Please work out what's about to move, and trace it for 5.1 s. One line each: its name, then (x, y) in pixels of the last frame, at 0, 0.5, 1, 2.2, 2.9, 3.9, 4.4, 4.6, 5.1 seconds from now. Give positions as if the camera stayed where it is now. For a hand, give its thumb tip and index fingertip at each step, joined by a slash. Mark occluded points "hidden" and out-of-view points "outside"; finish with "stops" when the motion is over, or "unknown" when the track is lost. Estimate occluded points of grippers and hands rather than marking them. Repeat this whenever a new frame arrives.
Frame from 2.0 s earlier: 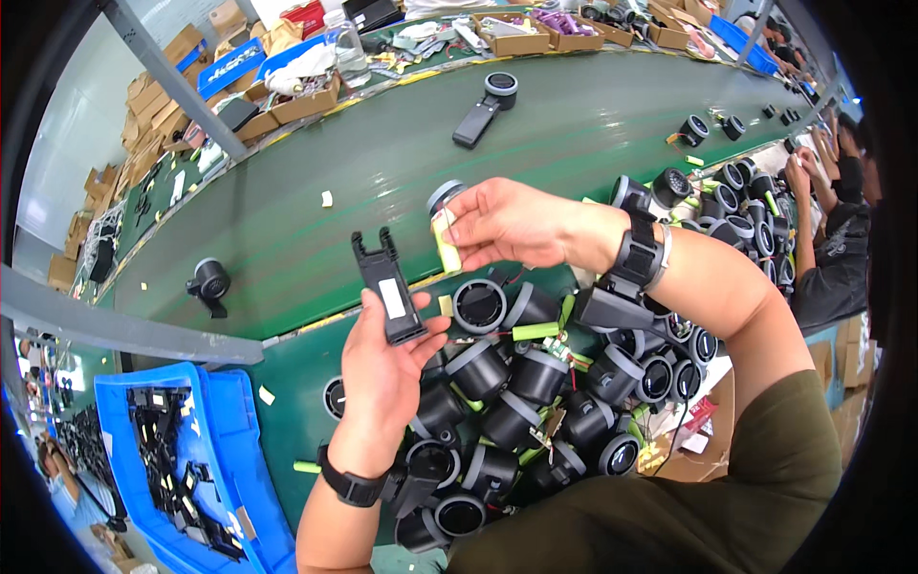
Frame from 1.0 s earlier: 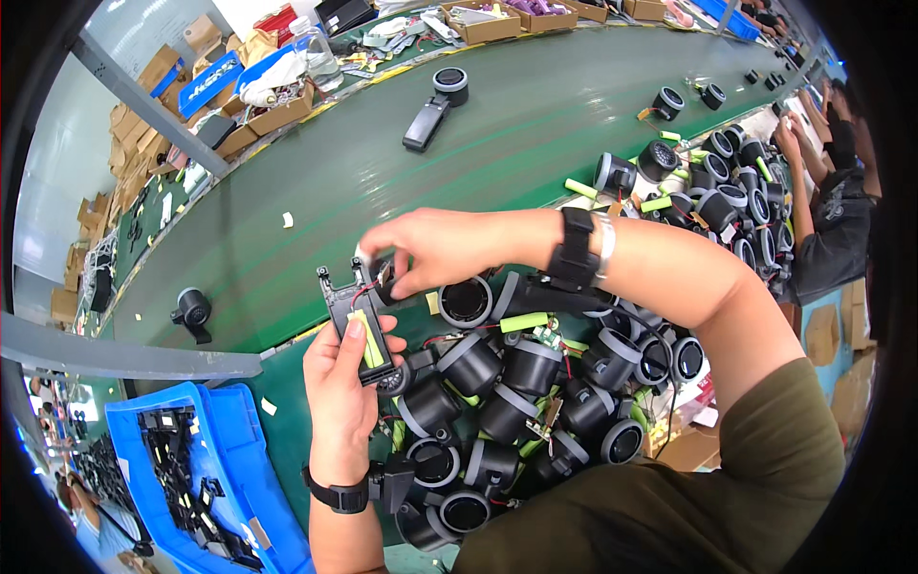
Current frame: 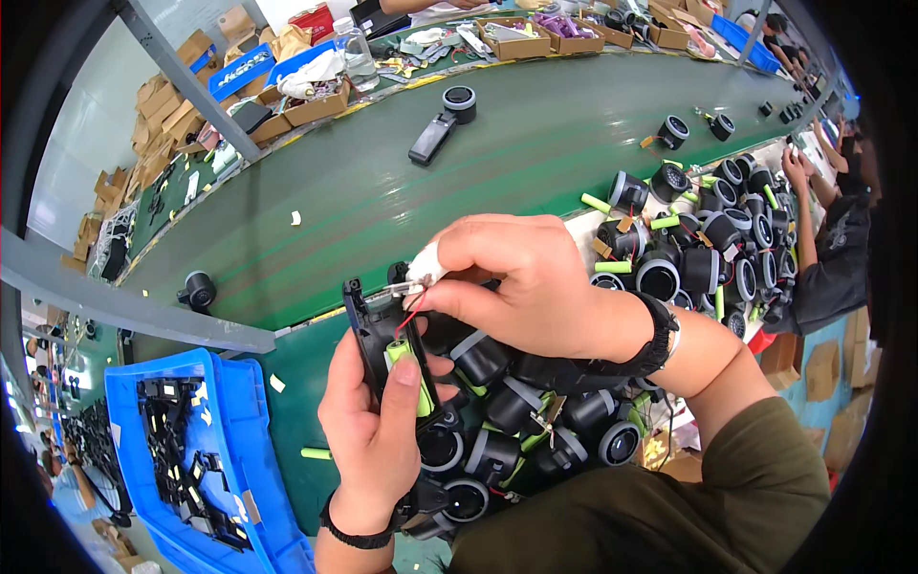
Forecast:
black plastic handle shell: (389, 349) (397, 350) (401, 349) (404, 357) (413, 368) (355, 287) (229, 287) stops
black fan head with wired green battery: (430, 319) (441, 343) (453, 364) hidden hidden (422, 296) (242, 254) stops
left hand: (406, 359)/(389, 307) (414, 360)/(407, 315) (427, 363)/(411, 317) (433, 377)/(413, 329) (437, 397)/(401, 349) (348, 272)/(365, 259) (244, 355)/(236, 334) (150, 431)/(155, 436) (201, 445)/(190, 442)
right hand: (422, 299)/(441, 284) (434, 311)/(431, 290) (432, 323)/(442, 303) (430, 353)/(438, 332) (430, 365)/(450, 347) (456, 282)/(439, 263) (512, 308)/(509, 290) (509, 324)/(505, 306) (508, 349)/(502, 331)

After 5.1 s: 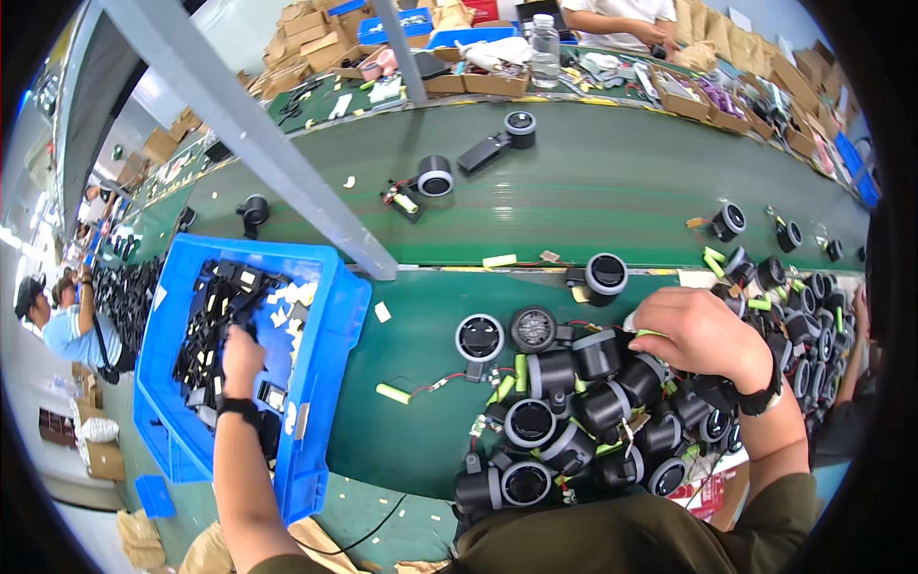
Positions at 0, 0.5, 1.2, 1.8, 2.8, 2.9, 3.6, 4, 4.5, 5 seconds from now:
black plastic handle shell: hidden (507, 315) (562, 353) (402, 342) (434, 308) (461, 299) (580, 256) (570, 263) (568, 272) (572, 312)
black fan head with wired green battery: (729, 221) (729, 221) (729, 221) (729, 221) (694, 212) (696, 214) (660, 220) (655, 232) (662, 274) (712, 302)
black fan head with wired green battery: (604, 276) (604, 276) (604, 276) (597, 274) hidden hidden (432, 327) stops
left hand: (258, 337)/(246, 331) (455, 276)/(510, 255) (531, 339)/(566, 317) (362, 322)/(394, 306) (398, 274)/(434, 263) (424, 261)/(461, 250) (561, 230)/(583, 219) (575, 249)/(579, 242) (578, 266)/(573, 240) (568, 301)/(579, 276)
right hand: (642, 346)/(645, 329) (555, 359)/(556, 352) (578, 375)/(569, 353) (601, 288)/(589, 253) (662, 261)/(662, 247) (662, 265)/(663, 250) (587, 271)/(596, 260) (619, 238)/(621, 213) (594, 273)/(588, 260) (604, 302)/(614, 283)

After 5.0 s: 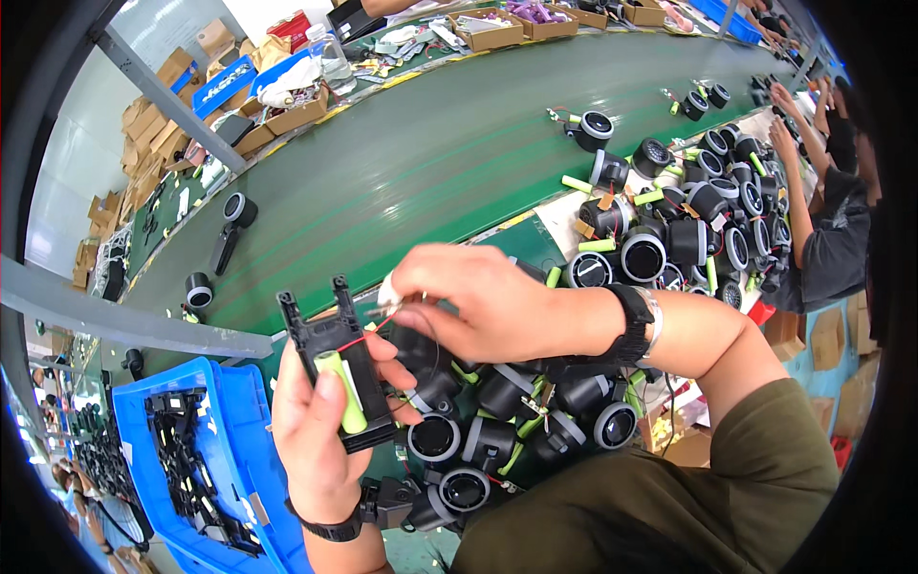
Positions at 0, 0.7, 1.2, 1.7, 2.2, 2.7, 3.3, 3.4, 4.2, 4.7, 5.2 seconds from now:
black plastic handle shell: (341, 370) (383, 362) (383, 361) (391, 364) (390, 377) (402, 382) (338, 262) (307, 269) (239, 291) stops
black fan head with wired green battery: (416, 344) (440, 363) (436, 368) (449, 392) (454, 412) (407, 308) (385, 254) (333, 250) (245, 250) stops
black plastic handle shell: hidden hidden hidden hidden hidden hidden hidden hidden (251, 480) (371, 481) (350, 362)
left hand: (319, 369)/(346, 323) (409, 361)/(408, 326) (417, 362)/(412, 325) (429, 370)/(419, 329) (428, 390)/(415, 343) (451, 411)/(395, 357) (336, 232)/(355, 230) (308, 248)/(323, 246) (262, 485)/(249, 482) (359, 505)/(345, 468) (292, 383)/(354, 333)
right hand: (405, 322)/(400, 303) (434, 312)/(426, 296) (429, 321)/(427, 309) (445, 345)/(435, 330) (448, 355)/(430, 338) (463, 393)/(438, 352) (444, 247)/(437, 220) (466, 269)/(456, 252) (521, 332)/(526, 312) (470, 501)/(387, 418) (419, 400)/(396, 396)

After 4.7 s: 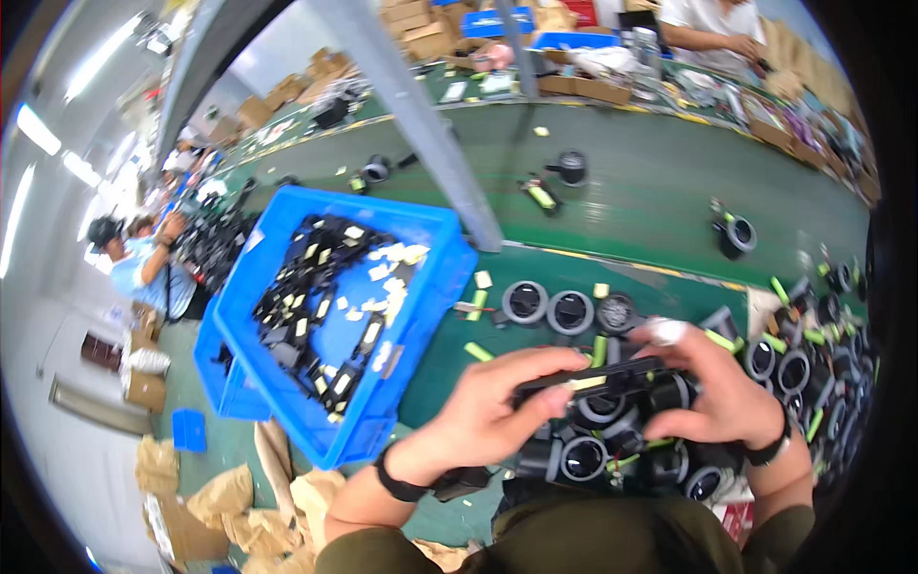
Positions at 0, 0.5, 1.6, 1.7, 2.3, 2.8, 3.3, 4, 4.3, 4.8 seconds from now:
black plastic handle shell: (591, 382) (640, 285) (592, 270) (590, 268) (576, 262) (579, 257) (646, 267) (631, 257) (638, 250) (674, 269)
black fan head with wired green battery: (737, 235) (737, 235) (737, 235) (737, 235) (737, 213) (730, 206) (703, 222) (697, 232) (701, 275) hidden
left hand: (564, 397)/(575, 360) (594, 269)/(640, 269) (557, 255)/(591, 261) (555, 254)/(589, 261) (543, 248)/(571, 255) (545, 244)/(578, 251) (623, 253)/(647, 257) (622, 242)/(635, 247) (626, 243)/(636, 247) (667, 285)/(665, 263)
right hand: (644, 440)/(647, 337) (664, 341)/(671, 322) (700, 211)/(699, 193) (696, 211)/(701, 190) (711, 210)/(702, 199) (664, 221)/(651, 214) (668, 300)/(665, 288) (675, 257)/(668, 227) (657, 289)/(654, 280) (706, 261)/(715, 253)

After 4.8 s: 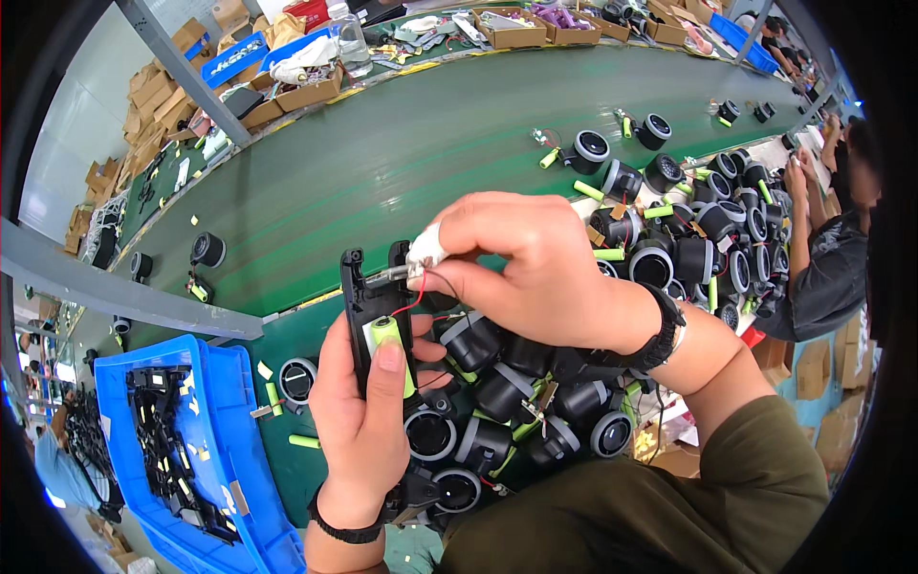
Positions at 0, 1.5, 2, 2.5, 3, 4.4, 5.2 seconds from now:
black plastic handle shell: (380, 323) (396, 346) (386, 331) (287, 256) (229, 272) stops
black fan head with wired green battery: hidden hidden hidden (303, 225) (237, 245) stops
black plastic handle shell: hidden hidden hidden hidden (228, 464) (340, 356) (351, 334)
left hand: (388, 341)/(386, 298) (420, 366)/(416, 328) (415, 353)/(391, 314) (303, 261)/(294, 257) (229, 469)/(212, 465) (272, 362)/(365, 323) (296, 330)/(370, 305)
right hand: (429, 280)/(436, 264) (444, 324)/(438, 311) (425, 309)/(424, 298) (466, 289)/(457, 265) (500, 328)/(489, 307) (407, 407)/(394, 396) (400, 374)/(385, 364)

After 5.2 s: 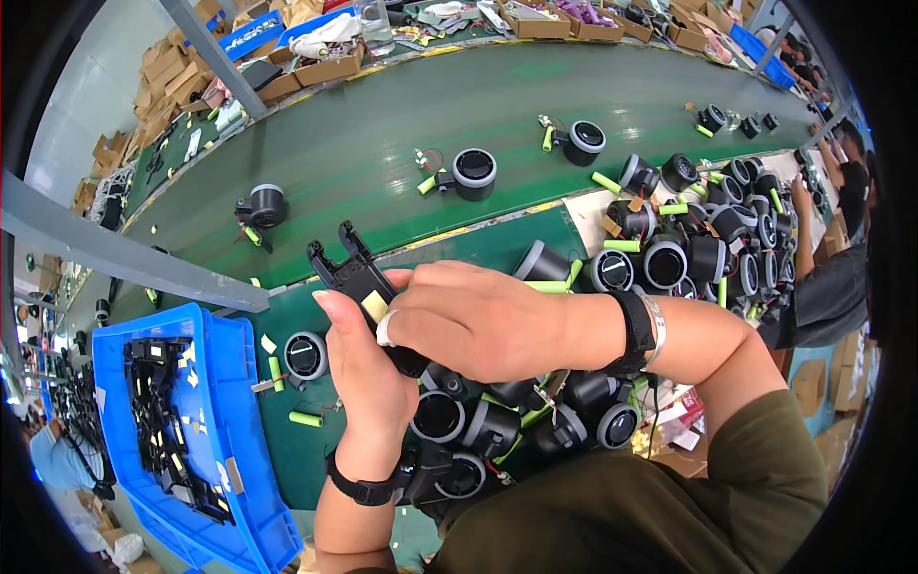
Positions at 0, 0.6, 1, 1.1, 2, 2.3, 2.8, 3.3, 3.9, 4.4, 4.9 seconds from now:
black plastic handle shell: (370, 301) (319, 318) (318, 311) (324, 310) (341, 295) (346, 290) (396, 285) (408, 283) (377, 297) (354, 315) (399, 314)
black fan head with wired green battery: (473, 172) (473, 172) (496, 153) (499, 129) (474, 143) (467, 151) (437, 164) (425, 193) (443, 241) (464, 297) (478, 312)
left hand: (313, 293)/(391, 272) (258, 304)/(339, 291) (264, 298)/(335, 291) (269, 295)/(341, 289) unknown
right hand: (418, 345)/(405, 332) (423, 162)/(413, 135) (476, 166)/(464, 151) (461, 177)/(458, 163) (437, 216)/(433, 204) (459, 257)/(444, 235) (432, 246)/(424, 225) (442, 307)/(429, 296) (417, 278)/(406, 259) (433, 287)/(422, 268) (447, 281)/(442, 262)

